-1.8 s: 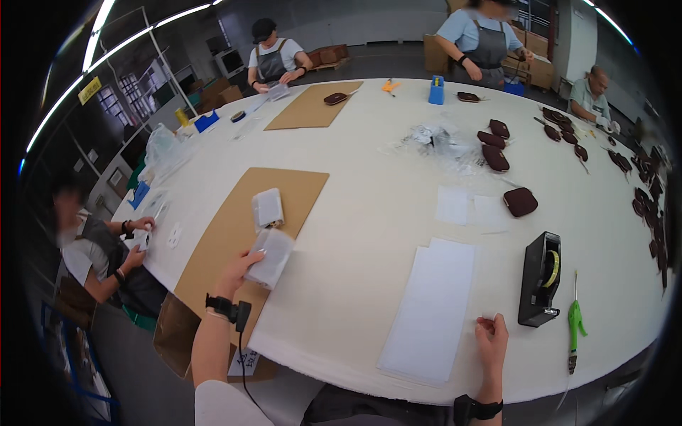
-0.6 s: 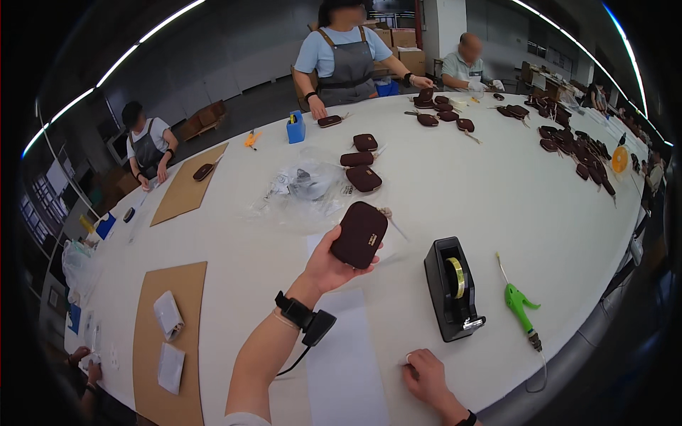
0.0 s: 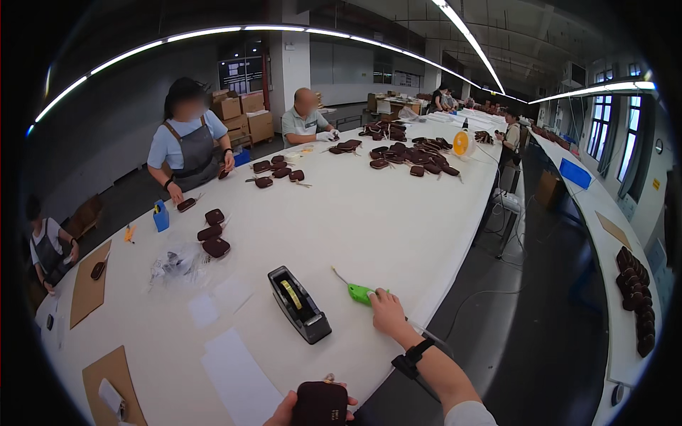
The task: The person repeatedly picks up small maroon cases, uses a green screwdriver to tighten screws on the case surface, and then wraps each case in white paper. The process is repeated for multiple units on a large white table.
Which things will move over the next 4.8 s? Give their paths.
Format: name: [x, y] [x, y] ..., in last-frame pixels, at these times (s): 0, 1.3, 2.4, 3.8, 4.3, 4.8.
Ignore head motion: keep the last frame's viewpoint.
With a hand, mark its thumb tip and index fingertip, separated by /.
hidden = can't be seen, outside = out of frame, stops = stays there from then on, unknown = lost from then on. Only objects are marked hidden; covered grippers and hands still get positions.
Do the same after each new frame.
small maroon zip case: [321, 406] outside outside [378, 423] outside outside
green screwdriver-like tool: [362, 294] outside outside outside outside outside
left hand: [290, 392]/[342, 387] [370, 405]/[390, 407] [365, 405]/[384, 407] [371, 402]/[393, 402] [369, 405]/[390, 407] [363, 403]/[386, 406]
right hand: [377, 313]/[372, 295] outside outside outside outside outside

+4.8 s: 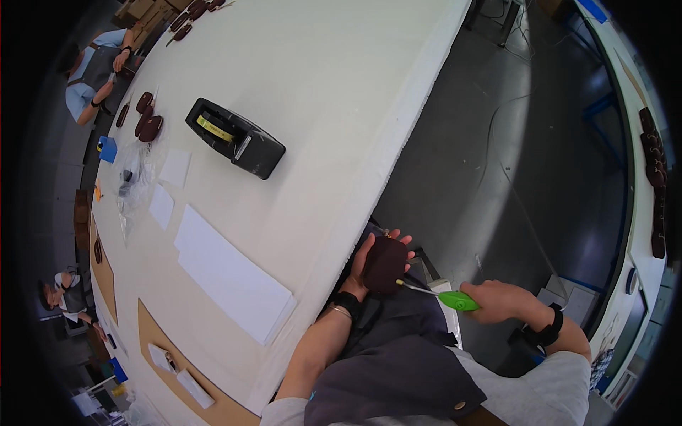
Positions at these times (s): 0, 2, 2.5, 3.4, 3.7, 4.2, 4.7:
small maroon zip case: [385, 265] [222, 306] [236, 274] stops
green screwdriver-like tool: [457, 300] [311, 91] stops
white wrapping paper sheet: [233, 274] [233, 274] [233, 274] [213, 267] [220, 287] [237, 282] [237, 283]
left hand: [370, 232]/[398, 230] [211, 344]/[200, 320] [240, 295]/[204, 276] [248, 300]/[219, 272] [241, 302]/[224, 286] [230, 300]/[220, 294] [251, 298]/[232, 288]
right hand: [467, 311]/[469, 293] [227, 284]/[218, 269] [239, 254]/[235, 243] [202, 236]/[194, 229] [245, 271]/[227, 277] [284, 277]/[272, 284] [254, 288]/[244, 290]

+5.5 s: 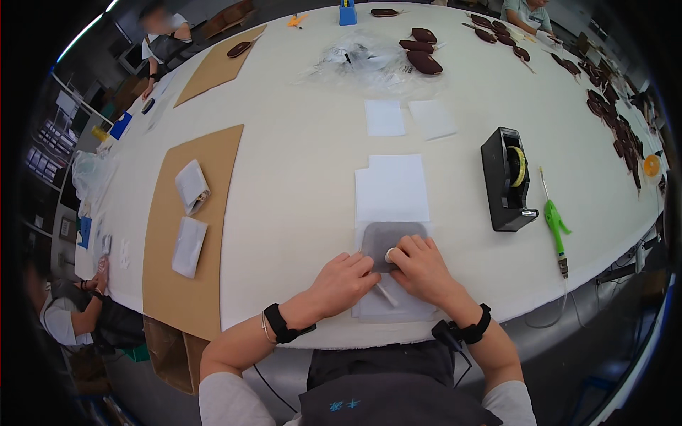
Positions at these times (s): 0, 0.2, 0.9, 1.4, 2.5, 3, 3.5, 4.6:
left hand: [366, 284]/[373, 277] [375, 280]/[380, 276] [388, 270]/[384, 270] [392, 273]/[389, 271] [397, 292]/[407, 263] [390, 289]/[406, 261] [388, 288]/[404, 262] [384, 287]/[400, 263]
right hand: [396, 269]/[393, 261] [399, 270]/[395, 261] [415, 313]/[419, 298] [419, 278]/[417, 268] [424, 249]/[436, 230] [436, 259]/[444, 241] [519, 210]/[524, 203] [473, 236]/[488, 224]

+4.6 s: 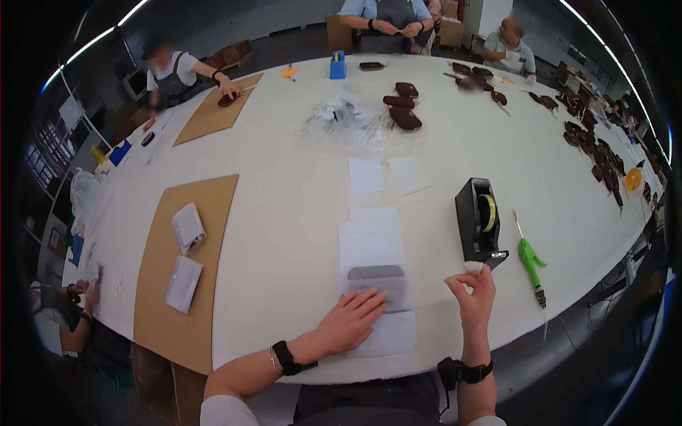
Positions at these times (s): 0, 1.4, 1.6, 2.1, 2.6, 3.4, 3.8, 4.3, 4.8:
small maroon zip case: [376, 288] [383, 289] [372, 291] [221, 288] [157, 268] stops
small maroon zip case: [399, 102] [399, 102] [399, 102] [399, 102] [399, 102] [406, 98] [417, 103] [430, 182] [430, 182]
small maroon zip case: [406, 89] [406, 89] [406, 89] [406, 89] [406, 89] [406, 89] [406, 89] [410, 90] [418, 103]
white wrapping paper sheet: [377, 289] [385, 290] [373, 292] [221, 288] [157, 268] stops
left hand: [368, 329]/[382, 307] [378, 295]/[385, 268] [372, 294]/[365, 276] [212, 287]/[216, 287] [288, 201]/[281, 185] [408, 113]/[393, 94] [416, 120]/[404, 108] [419, 91]/[408, 89] [409, 103]/[411, 101]
right hand: [450, 280]/[465, 268] [432, 255]/[437, 249] [430, 284]/[433, 278] [433, 299]/[434, 293] [431, 294]/[436, 287] [438, 319]/[441, 314] [434, 326]/[436, 317] [424, 366]/[429, 351] [434, 329]/[437, 315]

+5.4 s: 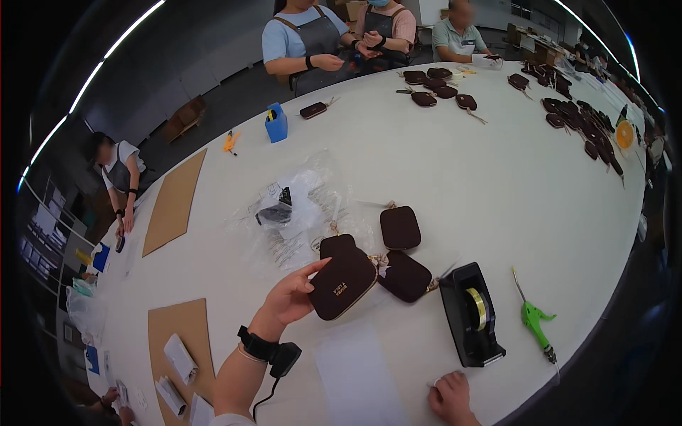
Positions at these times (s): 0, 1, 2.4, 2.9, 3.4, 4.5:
green screwdriver-like tool: [534, 319] [570, 391] outside outside outside outside
small maroon zip case: [343, 283] outside outside outside stops
left hand: [312, 288]/[331, 262] outside [462, 410]/[477, 417] [459, 412]/[474, 418] [465, 416]/[477, 421] [464, 424]/[484, 417]
right hand: [433, 388]/[436, 389] [555, 391]/[561, 384] outside outside outside outside

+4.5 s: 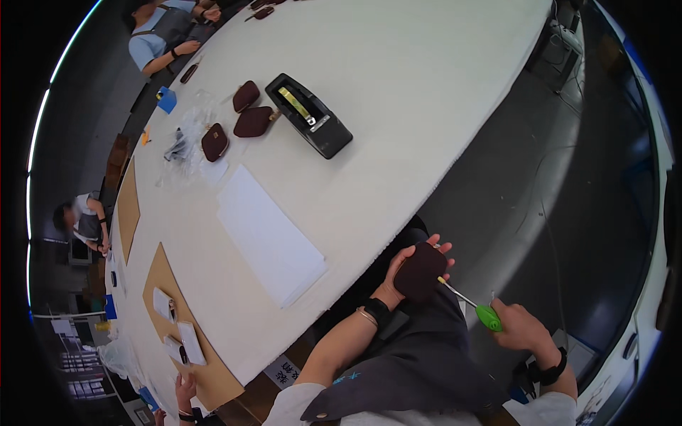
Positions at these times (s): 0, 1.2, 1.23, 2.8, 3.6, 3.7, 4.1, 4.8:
green screwdriver-like tool: [488, 317] [479, 322] [479, 322] [441, 121] [375, 106] stops
small maroon zip case: [420, 272] [416, 278] [416, 279] [336, 316] [274, 232] [270, 231] [272, 231] [283, 236]
white wrapping paper sheet: [270, 235] [270, 235] [270, 235] [270, 235] [270, 235] [270, 235] [270, 235] [284, 214]
left hand: [414, 248]/[438, 236] [416, 253]/[437, 244] [416, 253]/[437, 244] [316, 280]/[345, 262] [260, 244]/[272, 240] [273, 253]/[270, 244] [280, 251]/[245, 222] [289, 265]/[272, 236]
right hand: [490, 332]/[495, 318] [492, 328]/[492, 315] [491, 329]/[492, 315] [436, 139]/[450, 120] [315, 241]/[290, 213] [304, 245]/[277, 219] [295, 225]/[273, 203] [268, 174]/[261, 167]

